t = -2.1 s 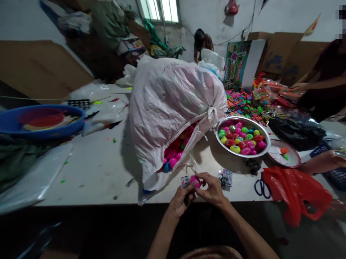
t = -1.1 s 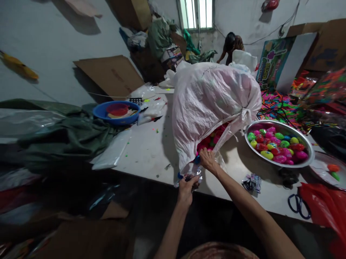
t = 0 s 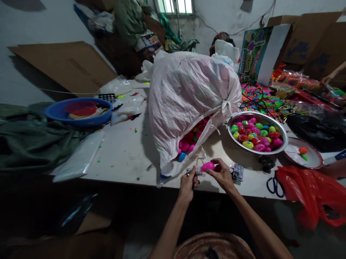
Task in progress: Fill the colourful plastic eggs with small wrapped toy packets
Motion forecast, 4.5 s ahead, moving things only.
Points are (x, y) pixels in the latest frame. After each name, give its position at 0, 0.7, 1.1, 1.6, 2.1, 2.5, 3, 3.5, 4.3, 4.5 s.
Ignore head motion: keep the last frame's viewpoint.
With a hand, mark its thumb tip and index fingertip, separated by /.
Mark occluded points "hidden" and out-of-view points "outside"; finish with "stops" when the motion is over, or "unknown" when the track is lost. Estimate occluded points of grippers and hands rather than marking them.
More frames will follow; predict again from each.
bunch of small printed packets: (194, 176) (197, 177) (196, 177) (197, 177) (200, 178) (204, 178) (209, 178) (206, 181) (174, 183) (179, 182)
pink plastic egg: (208, 168) (213, 167) (215, 165) (214, 167) (212, 171) (210, 170) (215, 172) (244, 144) hidden hidden
pink plastic egg: hidden hidden hidden hidden hidden hidden hidden hidden (181, 144) (191, 154)
left hand: (196, 167)/(195, 176) (202, 169)/(200, 171) (199, 168)/(198, 172) (201, 169)/(201, 172) (205, 170)/(204, 173) (209, 169)/(209, 171) (216, 174)/(213, 176) (209, 169)/(211, 167) (173, 172)/(174, 172) (178, 171)/(179, 172)
right hand: (207, 170)/(210, 164) (216, 168)/(217, 166) (217, 167)/(219, 164) (217, 168)/(218, 166) (213, 173)/(215, 169) (215, 173)/(215, 171) (215, 178)/(217, 162) (241, 147)/(244, 136) (182, 146)/(184, 142) (189, 158)/(192, 150)

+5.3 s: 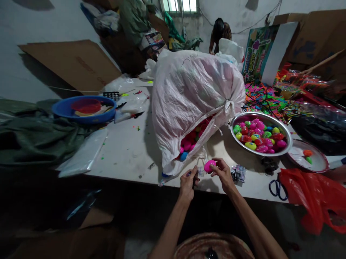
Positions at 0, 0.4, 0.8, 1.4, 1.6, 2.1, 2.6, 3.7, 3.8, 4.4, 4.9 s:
bunch of small printed packets: (193, 177) (198, 178) (202, 178) (205, 179) (206, 179) (207, 182) (209, 183) (178, 181) (175, 181) (185, 176) (195, 176)
pink plastic egg: (210, 166) (208, 169) (211, 167) (213, 168) (213, 168) (216, 174) (217, 175) hidden hidden hidden hidden
pink plastic egg: hidden hidden hidden hidden hidden hidden hidden hidden hidden (204, 167) (211, 167)
left hand: (197, 167)/(197, 174) (200, 166)/(203, 173) (208, 166)/(208, 168) (211, 167)/(211, 168) (212, 168)/(213, 169) (214, 170)/(215, 171) (217, 172)/(217, 175) (185, 174)/(181, 173) (181, 175)/(178, 175) (193, 170)/(190, 172) (198, 165)/(198, 171)
right hand: (212, 166)/(213, 161) (209, 172)/(212, 166) (213, 173)/(215, 168) (215, 174)/(217, 169) (216, 174)/(216, 170) (215, 182)/(216, 158) (217, 184)/(216, 158) (181, 153)/(180, 152) (180, 150)/(180, 149) (205, 166)/(204, 161) (211, 168)/(216, 164)

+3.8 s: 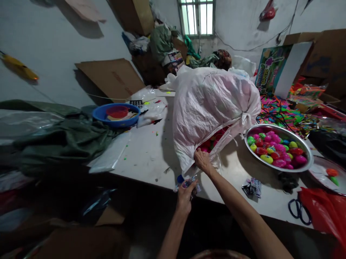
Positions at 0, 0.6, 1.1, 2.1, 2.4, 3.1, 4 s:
bunch of small printed packets: (191, 186) (201, 182) (211, 183) (219, 186) (222, 185) (225, 191) (194, 184)
pink plastic egg: hidden (220, 175) (228, 175) (228, 179) (231, 180) (235, 184) hidden
left hand: (197, 180)/(193, 180) (209, 177)/(206, 179) (214, 172)/(213, 179) (227, 179)/(225, 180) (230, 180)/(228, 182) (234, 185)/(231, 188) (203, 180)/(198, 182)
right hand: (196, 156)/(195, 155) (221, 174)/(219, 168) (227, 177)/(232, 173) (230, 185)/(232, 177) (230, 187)/(234, 174) (232, 194)/(232, 171) (199, 160)/(197, 161)

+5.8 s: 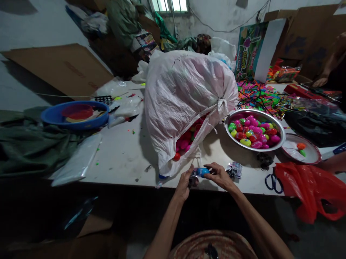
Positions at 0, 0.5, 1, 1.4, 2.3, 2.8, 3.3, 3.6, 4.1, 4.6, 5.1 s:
bunch of small printed packets: (193, 178) (196, 174) (200, 175) (200, 175) (207, 176) (188, 178) (168, 185) (170, 179) (181, 179) (187, 175) (193, 175)
blue plastic egg: (203, 172) (205, 168) (207, 167) (207, 169) (222, 160) (266, 126) stops
red plastic egg: (176, 157) (176, 157) (176, 157) (176, 157) (176, 157) (176, 157) (181, 162) (185, 166) (196, 171) (198, 171) (201, 169)
left hand: (193, 166)/(198, 172) (204, 168)/(204, 169) (206, 167)/(207, 166) (207, 168)/(207, 165) (212, 169)/(213, 168) (193, 172)/(191, 174) (173, 179)/(172, 178) (177, 174)/(176, 176) (184, 169)/(183, 174) (194, 170)/(194, 171) (199, 169)/(199, 172)
right hand: (204, 175)/(203, 166) (207, 173)/(209, 171) (208, 172)/(211, 168) (211, 170)/(212, 171) (220, 166)/(221, 149) (219, 138)/(219, 134) (177, 159)/(176, 153) (189, 164)/(187, 164) (199, 171)/(198, 168) (199, 176)/(201, 169) (203, 175)/(205, 169)

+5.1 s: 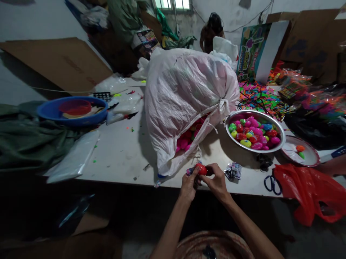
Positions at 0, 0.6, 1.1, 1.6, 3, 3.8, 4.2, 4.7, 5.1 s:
bunch of small printed packets: (192, 175) (197, 176) (203, 178) (185, 177) (180, 176) (190, 175) (192, 173) (196, 173) (200, 172)
red plastic egg: (201, 169) (204, 167) (212, 170) hidden hidden hidden hidden hidden hidden
pink plastic egg: hidden hidden hidden hidden (195, 171) (200, 170) (200, 170) (204, 169) (206, 166)
left hand: (199, 168)/(199, 172) (204, 168)/(203, 170) (210, 172)/(208, 176) (190, 172)/(189, 170) (181, 167)/(183, 172) (187, 166)/(192, 172) (197, 168)/(197, 171) (202, 167)/(202, 168) (210, 170)/(207, 171)
right hand: (202, 175)/(205, 169) (206, 174)/(209, 161) (208, 182)/(207, 160) (252, 126)/(262, 117) (194, 175)/(197, 169) (201, 172)/(203, 168) (204, 172)/(203, 169) (207, 173)/(209, 169) (210, 174)/(210, 165)

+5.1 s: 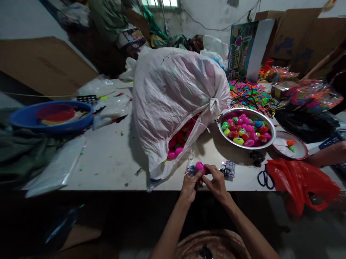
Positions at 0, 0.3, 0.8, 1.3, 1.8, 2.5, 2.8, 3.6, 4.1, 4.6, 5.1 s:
bunch of small printed packets: (193, 174) (199, 173) (182, 178) (166, 181) (180, 177) (186, 174) (187, 175) (194, 174) (201, 174) (187, 180) (165, 182)
pink plastic egg: (200, 168) (207, 166) hidden hidden hidden hidden hidden hidden hidden hidden hidden
pink plastic egg: (179, 152) (179, 152) (179, 152) (185, 159) (194, 167) (204, 164) (201, 166) (202, 166) (208, 166) hidden hidden
left hand: (203, 171)/(201, 172) (208, 171)/(207, 170) (185, 171)/(184, 172) (171, 177)/(170, 178) (187, 171)/(185, 174) (189, 167)/(190, 174) (191, 167)/(191, 173) (202, 168)/(201, 167) (209, 171)/(208, 172) (189, 170)/(188, 171) (168, 174)/(165, 176)
right hand: (203, 176)/(204, 166) (208, 172)/(207, 162) (224, 136)/(226, 129) (178, 153)/(176, 149) (195, 166)/(196, 165) (206, 164)/(208, 160) (202, 169)/(205, 163) (205, 173)/(207, 169) (208, 173)/(208, 160) (224, 127)/(229, 119) (172, 159)/(170, 154)

